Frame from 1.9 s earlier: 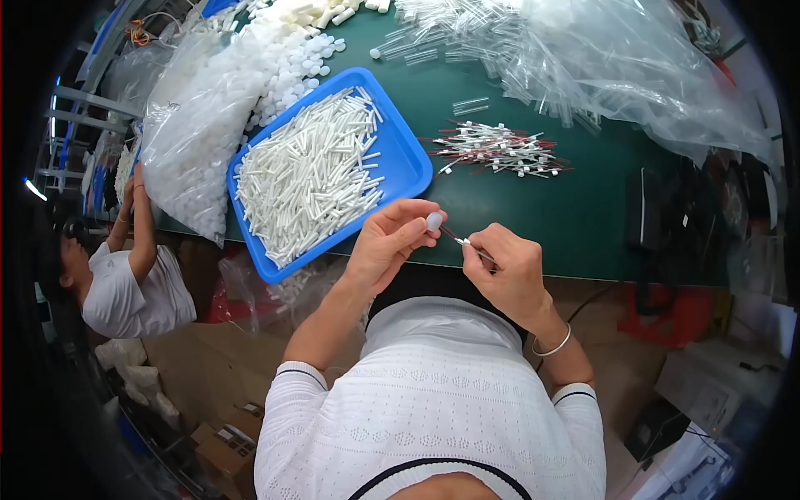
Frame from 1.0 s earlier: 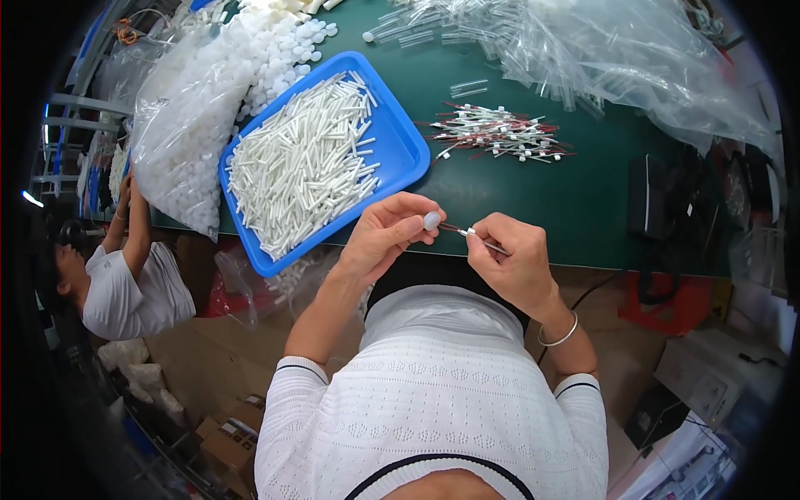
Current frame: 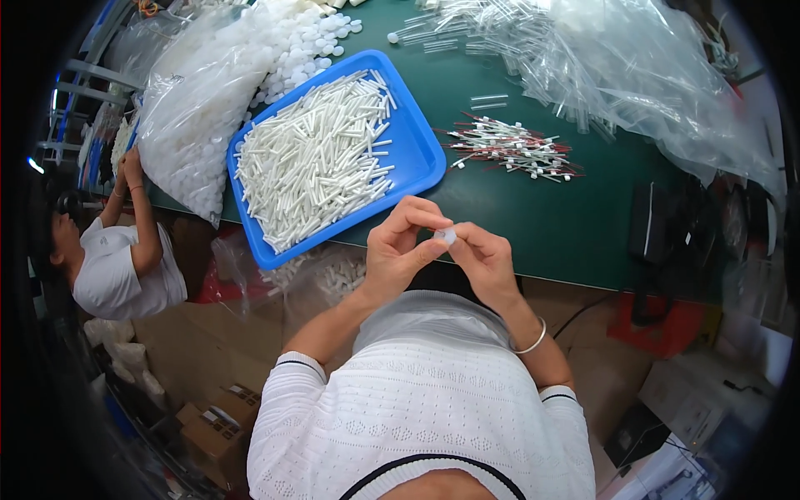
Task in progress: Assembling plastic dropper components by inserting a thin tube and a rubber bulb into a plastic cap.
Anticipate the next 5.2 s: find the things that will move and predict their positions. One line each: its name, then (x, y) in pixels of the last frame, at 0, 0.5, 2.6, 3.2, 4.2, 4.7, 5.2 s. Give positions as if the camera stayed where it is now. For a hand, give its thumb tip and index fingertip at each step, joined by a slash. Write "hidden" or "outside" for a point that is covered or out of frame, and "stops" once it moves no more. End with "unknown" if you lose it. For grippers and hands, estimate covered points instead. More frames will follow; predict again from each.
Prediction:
round translucent plastic cap: (448, 236) (463, 226) (495, 171) (498, 206) hidden hidden (483, 270)
red-wired stem with white plug: (458, 237) (450, 237) (486, 176) (489, 208) hidden hidden hidden
thin white tube: hidden hidden (463, 177) (474, 208) hidden hidden hidden
white foam cylinder: hidden hidden (455, 164) (460, 209) (524, 202) (495, 234) (470, 269)
clear plastic tube: (489, 101) (489, 101) (489, 101) (489, 101) (496, 100) (470, 231) (469, 270)
left hand: (444, 247)/(444, 225) (378, 141)/(382, 134) (444, 168)/(449, 150) (442, 215)/(452, 199) (499, 107)/(498, 92) (477, 244)/(489, 222) (471, 262)/(469, 268)
right hand: (447, 243)/(437, 237) (463, 230)/(450, 215) (503, 181)/(491, 165) (513, 204)/(490, 195) (528, 210)/(533, 192) (508, 243)/(507, 229) (488, 275)/(486, 266)

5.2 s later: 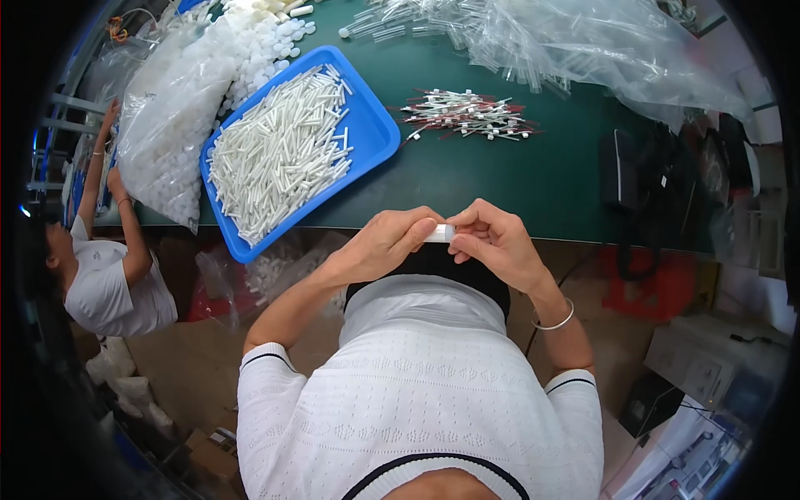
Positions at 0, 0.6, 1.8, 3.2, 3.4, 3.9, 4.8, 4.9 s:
round translucent plastic cap: (450, 232) (469, 247) (458, 238) hidden hidden hidden hidden hidden
white foam cylinder: (436, 234) (461, 261) (456, 261) hidden hidden hidden hidden hidden
clear plastic tube: (435, 234) (461, 262) (457, 260) hidden hidden hidden hidden hidden
round translucent plastic cap: hidden hidden hidden hidden hidden (365, 110) (391, 175) (392, 175)
red-wired stem with white plug: (415, 135) (415, 135) (415, 135) hidden (424, 137) (425, 137) (424, 188) (427, 186)
left hand: (435, 225)/(437, 234) (468, 254)/(466, 259) (457, 237)/(472, 244) (297, 90)/(302, 89) (299, 57)/(298, 53) (347, 104)/(362, 95) (377, 177)/(392, 162) (381, 180)/(393, 162)
right hand: (456, 236)/(453, 228) (483, 265)/(471, 261) (473, 284)/(481, 250) (425, 137)/(422, 129) (438, 138)/(433, 133) (432, 142)/(421, 134) (433, 195)/(437, 194) (433, 192)/(437, 192)

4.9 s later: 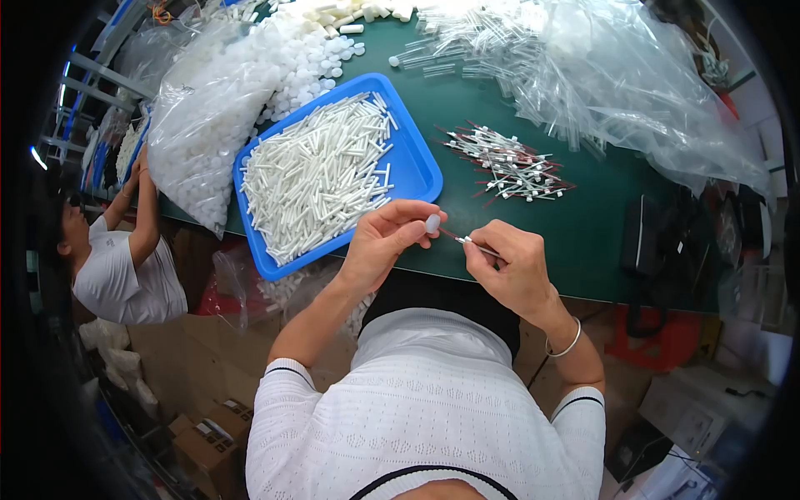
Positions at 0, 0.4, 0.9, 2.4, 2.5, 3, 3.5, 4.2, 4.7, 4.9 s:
round translucent plastic cap: (432, 222) (443, 237) (434, 240) (479, 204) (473, 202) (461, 203) (490, 194) (471, 200) hidden hidden
red-wired stem with white plug: (465, 240) (453, 238) hidden (467, 207) (462, 206) (450, 205) (482, 194) hidden hidden hidden
thin white tube: hidden hidden hidden (429, 209) (432, 208) (447, 204) (462, 200) (447, 202) hidden hidden
white foam cylinder: (351, 29) (351, 29) (351, 29) (351, 29) (351, 29) (351, 29) (371, 17) (444, 199) (471, 195) (475, 212)
left hand: (422, 227)/(435, 209) (437, 244)/(444, 223) (431, 252)/(435, 230) (422, 217)/(426, 207) (422, 216)/(423, 205) (431, 179)/(441, 161) (372, 31)/(368, 27) (423, 207)/(434, 193) (454, 149)/(452, 148) (438, 78)/(433, 74)
right hand: (469, 246)/(474, 246) (452, 245)/(455, 237) (438, 246)/(434, 235) (478, 211)/(476, 190) (474, 211)/(471, 190) (457, 211)/(457, 193) (490, 199)/(485, 181) (478, 200)/(466, 190) (476, 212)/(483, 193) (480, 222)/(485, 205)

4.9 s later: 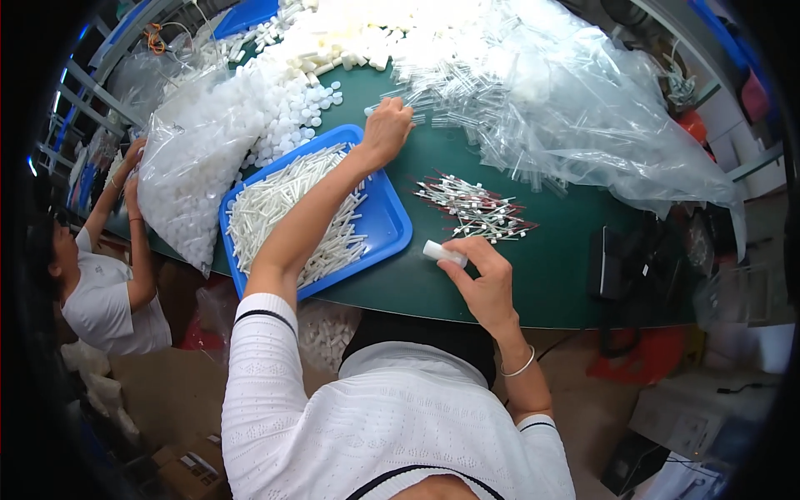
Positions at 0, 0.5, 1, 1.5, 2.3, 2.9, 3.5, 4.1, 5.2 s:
round translucent plastic cap: hidden hidden (461, 295) (443, 324) (482, 321) (470, 321) (379, 324) hidden hidden
white foam cylinder: (442, 254) (468, 264) (440, 299) (436, 327) (480, 336) (469, 341) (370, 339) hidden hidden
clear plastic tube: (415, 120) (436, 258) (427, 295) (434, 325) (478, 335) (467, 340) (370, 339) hidden hidden
round translucent plastic cap: (369, 111) (369, 111) (369, 111) (369, 111) (369, 111) (369, 111) (369, 111) (369, 111) (410, 272)
red-wired stem with white plug: hidden hidden hidden hidden hidden hidden hidden (489, 208) (441, 289)
left hand: (411, 126)/(407, 122) (435, 270)/(454, 252) (425, 305)/(431, 295) (432, 316)/(422, 326) (474, 322)/(484, 328) (461, 320)/(469, 329) (374, 329)/(375, 331) (346, 132)/(346, 128) (404, 269)/(419, 256)
right hand: (448, 262)/(452, 247) (468, 272)/(470, 253) (454, 308)/(456, 284) (446, 326)/(439, 311) (488, 327)/(472, 337) (475, 336)/(469, 340) (435, 312)/(435, 284) (491, 205)/(481, 199) (441, 294)/(433, 288)

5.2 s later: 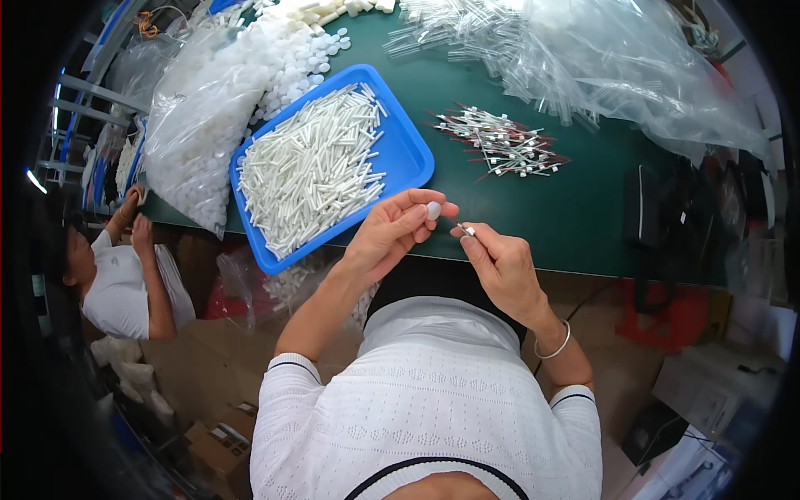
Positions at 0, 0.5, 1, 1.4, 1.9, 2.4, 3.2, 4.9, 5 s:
round translucent plastic cap: (432, 210) (448, 224) (456, 228) (437, 224) (452, 218) (443, 188) (466, 179) (472, 183) (471, 186)
red-wired stem with white plug: (468, 230) (462, 237) (462, 234) (452, 235) (439, 236) (430, 202) (456, 184) (464, 186) (464, 189)
thin white tube: hidden hidden hidden hidden hidden hidden (422, 182) (449, 184) (448, 188)
left hand: (425, 208)/(442, 195) (440, 232)/(449, 211) (450, 240)/(454, 222) (437, 235)/(436, 217) (364, 94)/(366, 93) (365, 100)/(367, 97) (414, 189)/(416, 178) (425, 202)/(427, 177) (424, 200)/(428, 176)
right hand: (468, 235)/(459, 229) (463, 240)/(460, 235) (462, 235)/(465, 236) (445, 223)/(433, 226) (459, 226)/(444, 209) (455, 189)/(442, 177) (468, 189)/(463, 165) (482, 184)/(464, 175) (483, 185)/(466, 176)

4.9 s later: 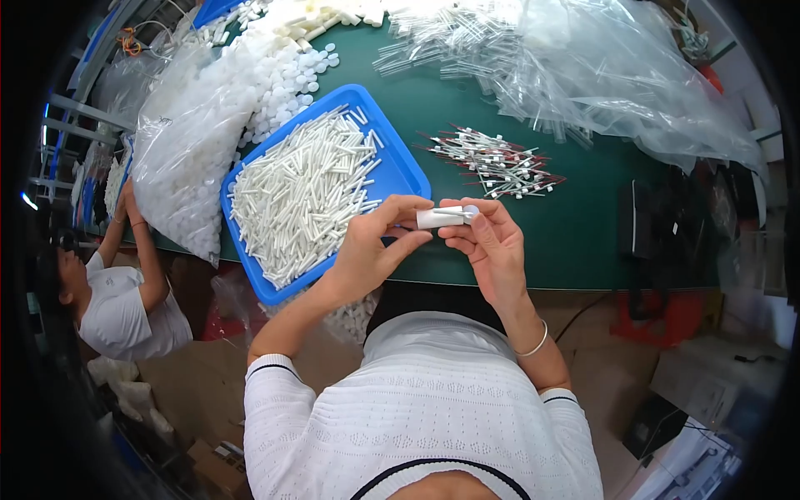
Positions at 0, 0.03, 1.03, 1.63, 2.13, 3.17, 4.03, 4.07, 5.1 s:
round translucent plastic cap: (471, 214) (471, 217) (468, 234) (458, 229) (469, 242) (490, 269) (509, 288) stops
red-wired stem with white plug: (462, 215) (463, 218) (461, 239) hidden hidden hidden hidden hidden hidden
thin white tube: (448, 214) (447, 217) (442, 242) hidden hidden hidden hidden hidden hidden
white foam cylinder: (438, 219) (438, 220) (437, 229) (435, 232) (468, 217) (465, 267) (498, 305) (499, 305) (509, 299)
clear plastic tube: hidden hidden hidden hidden hidden (454, 266) (498, 305) (499, 305) (509, 299)
left hand: (424, 231)/(425, 207) (423, 230)/(426, 207) (413, 238)/(426, 220) (424, 243)/(428, 223) (393, 74)/(389, 70) (453, 275)/(458, 268) (503, 295)/(501, 297) (506, 293)/(504, 296) (497, 285)/(506, 284)
right hand: (481, 213)/(462, 203) (482, 215)/(464, 204) (472, 233)/(459, 223) (454, 240)/(456, 223) (470, 226)/(472, 205) (487, 280)/(489, 262) (510, 305)/(490, 301) (513, 302)/(492, 299) (518, 287)/(500, 301)

